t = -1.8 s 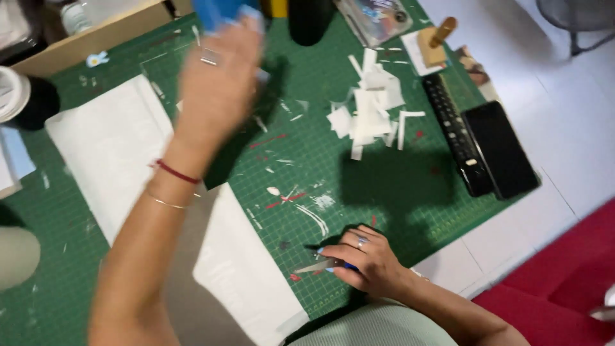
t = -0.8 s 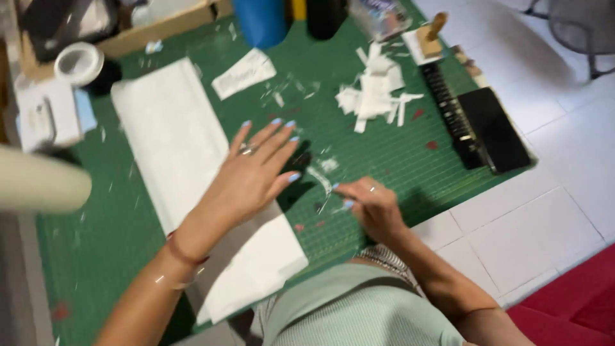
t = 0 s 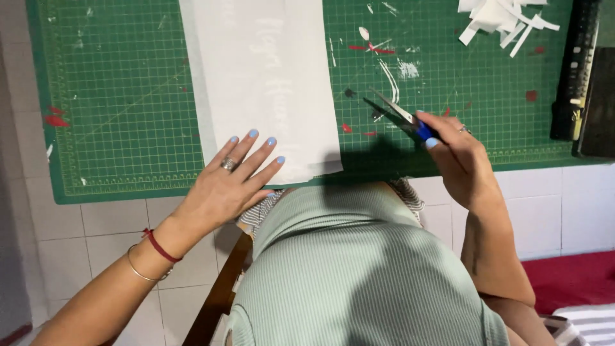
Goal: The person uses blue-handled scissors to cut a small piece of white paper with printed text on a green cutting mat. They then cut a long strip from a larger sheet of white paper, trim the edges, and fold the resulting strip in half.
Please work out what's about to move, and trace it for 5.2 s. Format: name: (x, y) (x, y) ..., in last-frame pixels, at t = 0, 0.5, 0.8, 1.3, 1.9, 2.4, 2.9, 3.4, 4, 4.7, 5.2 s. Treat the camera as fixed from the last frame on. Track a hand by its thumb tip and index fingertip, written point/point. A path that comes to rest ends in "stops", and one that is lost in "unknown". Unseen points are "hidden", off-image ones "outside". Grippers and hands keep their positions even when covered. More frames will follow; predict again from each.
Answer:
blue-handled scissors: (413, 122) (437, 104) (443, 109) (443, 109) (443, 109) (443, 109) (443, 109) (443, 109) (445, 108) (452, 123) (425, 208)
large white lettered paper sheet: (259, 53) (259, 53) (259, 53) (261, 65) (260, 64) (259, 56) (285, 63) (282, 68) (270, 72) (267, 71) (273, 54)
left hand: (277, 192)/(286, 161) (264, 188)/(264, 180) (266, 185)/(263, 182) (265, 181)/(262, 177) (268, 181)/(273, 171) (250, 176)/(257, 162) (270, 210)/(265, 218) (295, 174)/(300, 161) (266, 185)/(259, 155) (291, 183)/(319, 168) (323, 164)/(339, 155)
right hand: (428, 142)/(418, 115) (446, 116)/(451, 99) (341, 153)/(347, 153) (297, 190)/(300, 167) (301, 173)/(299, 171) (293, 174)/(288, 174) (362, 164)/(356, 164) (376, 166)/(371, 163) (458, 127)/(458, 111) (470, 142)/(481, 127) (439, 240)/(420, 224)

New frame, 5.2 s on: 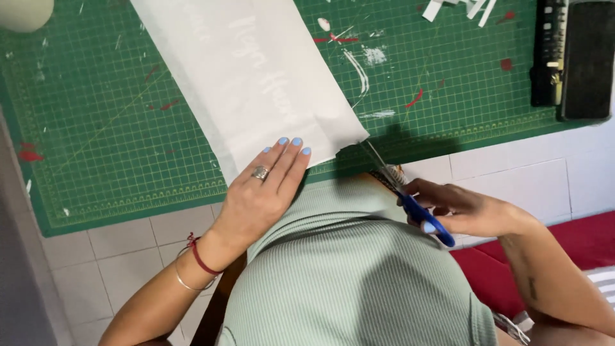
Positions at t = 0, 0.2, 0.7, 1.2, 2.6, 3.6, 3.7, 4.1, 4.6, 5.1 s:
blue-handled scissors: (402, 195) (391, 189) (380, 175) (380, 175) (381, 169) (377, 166) (376, 165) (372, 161) (368, 148) (363, 141)
large white lettered paper sheet: (235, 58) (243, 44) (248, 42) (246, 41) (243, 36) (249, 39) (247, 40) (244, 42) (246, 42) (243, 37)
left hand: (293, 164)/(306, 153) (321, 164)/(338, 147) (326, 167)/(342, 151) (334, 167)/(350, 153) (342, 178)/(355, 160) (344, 182)/(356, 165) (344, 183)/(356, 166) (341, 181)/(350, 165) (337, 189)/(352, 167) (331, 190)/(348, 170)
right hand: (420, 225)/(402, 210) (415, 218)/(395, 216) (384, 200)/(368, 189) (388, 199)/(378, 184) (380, 187)/(370, 186) (378, 189)/(372, 184) (376, 187)/(368, 183) (371, 185)/(367, 181) (366, 173)/(361, 164) (365, 168)/(360, 157)

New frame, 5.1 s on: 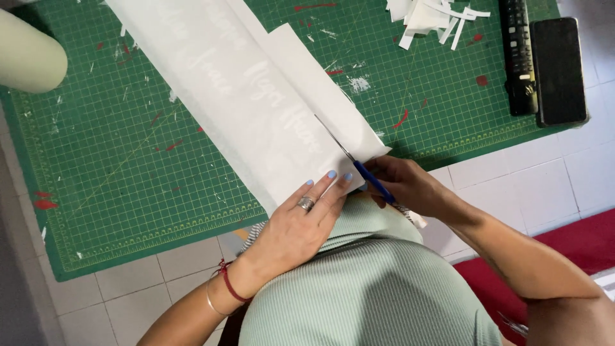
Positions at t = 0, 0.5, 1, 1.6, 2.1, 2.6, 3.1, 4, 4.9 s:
blue-handled scissors: (357, 163) (364, 166) (358, 156) (354, 150) (353, 148) (351, 144) (348, 143) (341, 133) (324, 117)
large white lettered paper sheet: (240, 84) (243, 76) (241, 80) (240, 77) (243, 75) (245, 75) (240, 80) (239, 85) (243, 104)
left hand: (331, 213)/(346, 193) (335, 201)/(340, 179) (342, 210)/(345, 184) (339, 208)/(347, 182) (326, 211)/(351, 194) (308, 201)/(330, 180) (313, 205)/(332, 182) (325, 220)/(339, 190) (336, 240)/(352, 203)
right hand: (363, 188)/(357, 179) (371, 176)/(365, 197) (361, 172)/(363, 187) (360, 171)/(349, 173) (361, 172)/(351, 174) (358, 167)/(346, 166) (355, 162)/(346, 166) (350, 153)/(345, 157) (335, 138)/(331, 144)

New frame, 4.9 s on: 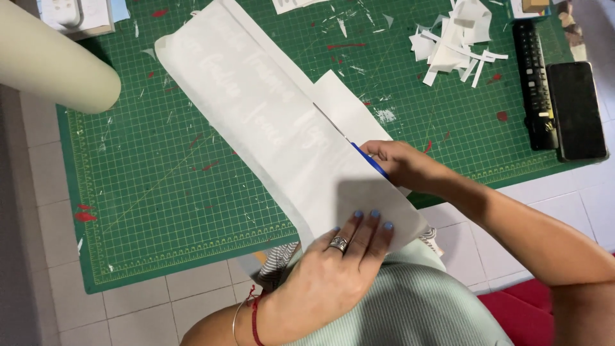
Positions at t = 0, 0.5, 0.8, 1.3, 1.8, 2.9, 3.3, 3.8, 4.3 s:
blue-handled scissors: (353, 144) (352, 146) (347, 142) (341, 141) (338, 137) (316, 113) (319, 103) (323, 88) (327, 70)
large white lettered paper sheet: (286, 130) (283, 133) (290, 138) (293, 149) (296, 152) (307, 156) (311, 158) (296, 134) (272, 102)
left hand: (370, 262)/(386, 227) (370, 262)/(386, 231) (378, 273)/(395, 241) (384, 277)/(406, 249) (382, 279)/(411, 252) (396, 304)/(431, 260) (195, 127)/(160, 111) (204, 81)/(200, 65) (210, 67)/(192, 43)
right hand: (363, 164)/(358, 169) (367, 161)/(362, 172) (356, 159)/(353, 165) (351, 161)/(347, 165) (347, 152)/(345, 160) (333, 136)/(328, 142) (337, 141)/(325, 135) (336, 136)/(325, 126) (337, 132)/(329, 113)

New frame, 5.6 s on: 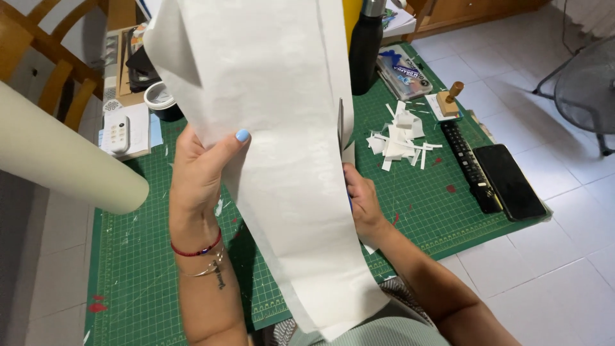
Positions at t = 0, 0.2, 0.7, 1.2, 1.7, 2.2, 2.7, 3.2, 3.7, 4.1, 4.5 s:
blue-handled scissors: (343, 159) (343, 168) (345, 170) (349, 158) (347, 157) (348, 157) (354, 132) (358, 137) (358, 141) (363, 137) (363, 148)
large white lettered paper sheet: (283, 154) (285, 154) (288, 153) (290, 148) (289, 145) (285, 146) (301, 150) (306, 151) (307, 153) stops
left hand: (249, 132)/(235, 108) (247, 131)/(233, 105) (249, 129)/(235, 105) (251, 133)/(239, 112) (252, 134)/(240, 113) (250, 130)/(236, 104) (270, 135)/(259, 107) (273, 140)/(263, 109) (275, 140)/(264, 111) (273, 138)/(263, 110) (277, 137)/(267, 107)
right hand: (333, 191)/(328, 182) (335, 193)/(332, 184) (336, 194)/(333, 183) (339, 187)/(333, 170) (337, 182)/(331, 166) (345, 185)/(336, 172) (346, 163)/(334, 145) (344, 161)/(337, 146) (347, 161)/(341, 145) (353, 163)/(349, 155) (356, 174)/(351, 167)

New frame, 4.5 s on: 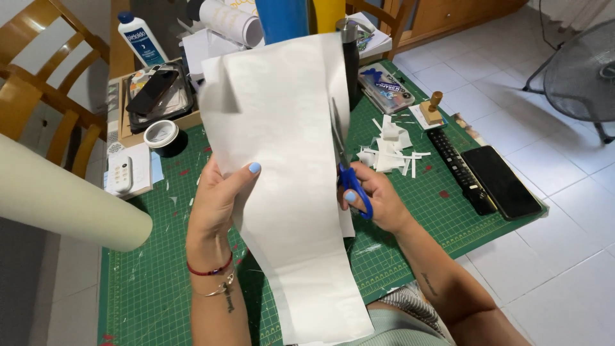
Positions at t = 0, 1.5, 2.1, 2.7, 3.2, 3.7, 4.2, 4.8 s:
blue-handled scissors: (345, 165) (354, 148) (365, 140) (369, 139) (370, 146) (373, 145) (376, 143) (373, 146)
large white lettered paper sheet: (290, 180) (298, 187) (311, 188) (316, 188) (313, 190) (319, 192) stops
left hand: (261, 165)/(250, 138) (278, 174)/(269, 138) (287, 176)/(279, 145) (293, 177)/(285, 145) (288, 176)/(280, 142) (296, 176)/(290, 145) stops
right hand: (340, 191)/(336, 184) (341, 176)/(340, 165) (355, 167)/(348, 156) (349, 164)/(352, 159) (360, 171)/(360, 169) (366, 170)/(367, 172) (359, 163)/(357, 158) (362, 171)/(362, 167)

